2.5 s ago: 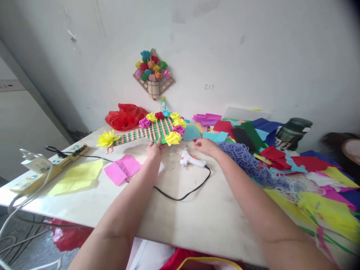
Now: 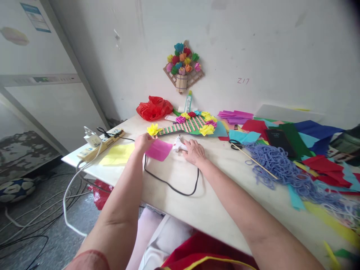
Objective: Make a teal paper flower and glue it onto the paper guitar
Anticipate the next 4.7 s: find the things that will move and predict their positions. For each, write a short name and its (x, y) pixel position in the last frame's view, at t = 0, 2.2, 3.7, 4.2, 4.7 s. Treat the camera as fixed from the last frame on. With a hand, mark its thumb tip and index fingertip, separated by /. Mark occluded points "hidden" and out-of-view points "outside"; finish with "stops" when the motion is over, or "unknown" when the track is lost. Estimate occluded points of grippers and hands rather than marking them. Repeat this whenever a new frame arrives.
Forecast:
left hand: (155, 140)/(152, 141) (221, 139)/(219, 138) (212, 130)/(209, 131) unknown
right hand: (183, 151)/(184, 143) (254, 150)/(258, 154) (271, 144)/(288, 140) (268, 142)/(286, 134) (264, 137)/(285, 129)

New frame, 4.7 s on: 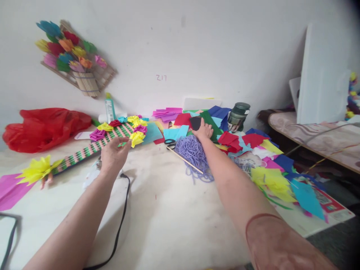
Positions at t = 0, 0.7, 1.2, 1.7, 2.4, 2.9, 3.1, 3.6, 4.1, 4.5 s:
right hand: (192, 130)/(203, 118) (191, 130)/(201, 120) (184, 148)/(184, 144) (205, 135)/(203, 127) (199, 140)/(201, 133) (199, 140)/(201, 133) (202, 139)/(203, 131) (210, 134)/(208, 129) (179, 130)/(179, 132) (140, 143)/(146, 149)

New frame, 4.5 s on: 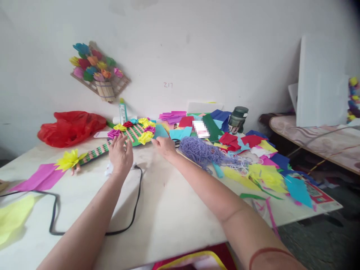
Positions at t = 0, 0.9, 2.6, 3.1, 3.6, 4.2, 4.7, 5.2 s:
paper guitar with flowers: (118, 141) (118, 141) (118, 141) (120, 141) (120, 141) (114, 136) (108, 133) (101, 132)
white hot glue gun: (110, 168) (124, 165) (143, 165) (145, 162) (144, 162) (139, 160) (134, 157) (133, 159)
left hand: (129, 141)/(129, 136) (93, 149)/(108, 148) (111, 154)/(111, 152) (126, 150)/(127, 146) (131, 145)/(128, 142) (125, 141)/(123, 137) (119, 139)/(116, 133) (114, 138)/(112, 132)
right hand: (151, 140)/(155, 146) (131, 164)/(135, 158) (147, 171)/(151, 166) (150, 168)/(154, 164) (150, 168)/(153, 165) (144, 167)/(148, 163) (138, 162)/(143, 158) (139, 162)/(143, 158)

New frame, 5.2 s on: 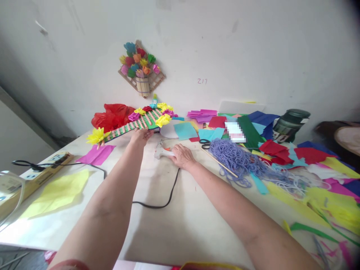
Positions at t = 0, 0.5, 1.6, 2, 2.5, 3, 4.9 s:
paper guitar with flowers: (138, 124) (144, 126) (142, 129) stops
white hot glue gun: (163, 152) (163, 153) (166, 152) (166, 155) (162, 160) (145, 158) (139, 159)
right hand: (169, 156)/(172, 153) (169, 159)/(172, 155) (169, 160)/(172, 156) (169, 161)/(171, 156) (169, 160)/(170, 155) (153, 158)/(158, 154) (206, 147)/(211, 146)

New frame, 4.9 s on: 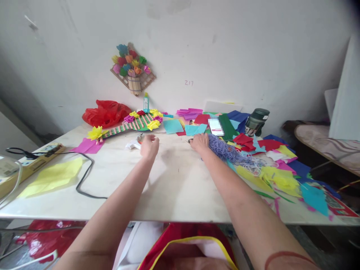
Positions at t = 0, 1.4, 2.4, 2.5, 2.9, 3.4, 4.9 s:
teal paper sheet: hidden (198, 130) (198, 130) (198, 130) (201, 128) (178, 125) (170, 145)
left hand: (156, 141)/(154, 138) (167, 143)/(164, 142) (170, 144)/(171, 145) (171, 143)/(170, 144) (172, 143)/(170, 144) (167, 135)/(169, 136) (172, 144)/(171, 143)
right hand: (190, 140)/(194, 139) (200, 132)/(203, 130) (202, 133)/(206, 130) (203, 132)/(205, 131) (204, 130)/(203, 129) (180, 133)/(179, 133) (194, 143)/(197, 145)

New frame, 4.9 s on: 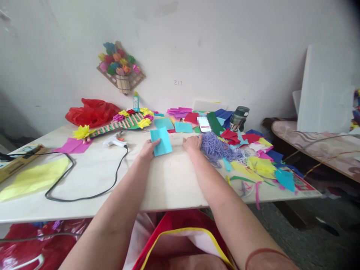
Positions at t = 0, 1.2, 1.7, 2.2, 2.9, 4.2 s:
left hand: (162, 139)/(161, 139) (162, 136)/(158, 144) (160, 134)/(158, 143) (161, 135)/(160, 142) (164, 141)/(161, 143) (157, 140)/(154, 138)
right hand: (184, 139)/(187, 141) (171, 135)/(174, 142) (173, 135)/(172, 141) (175, 134)/(177, 141) (175, 135)/(177, 142) (176, 137)/(174, 137)

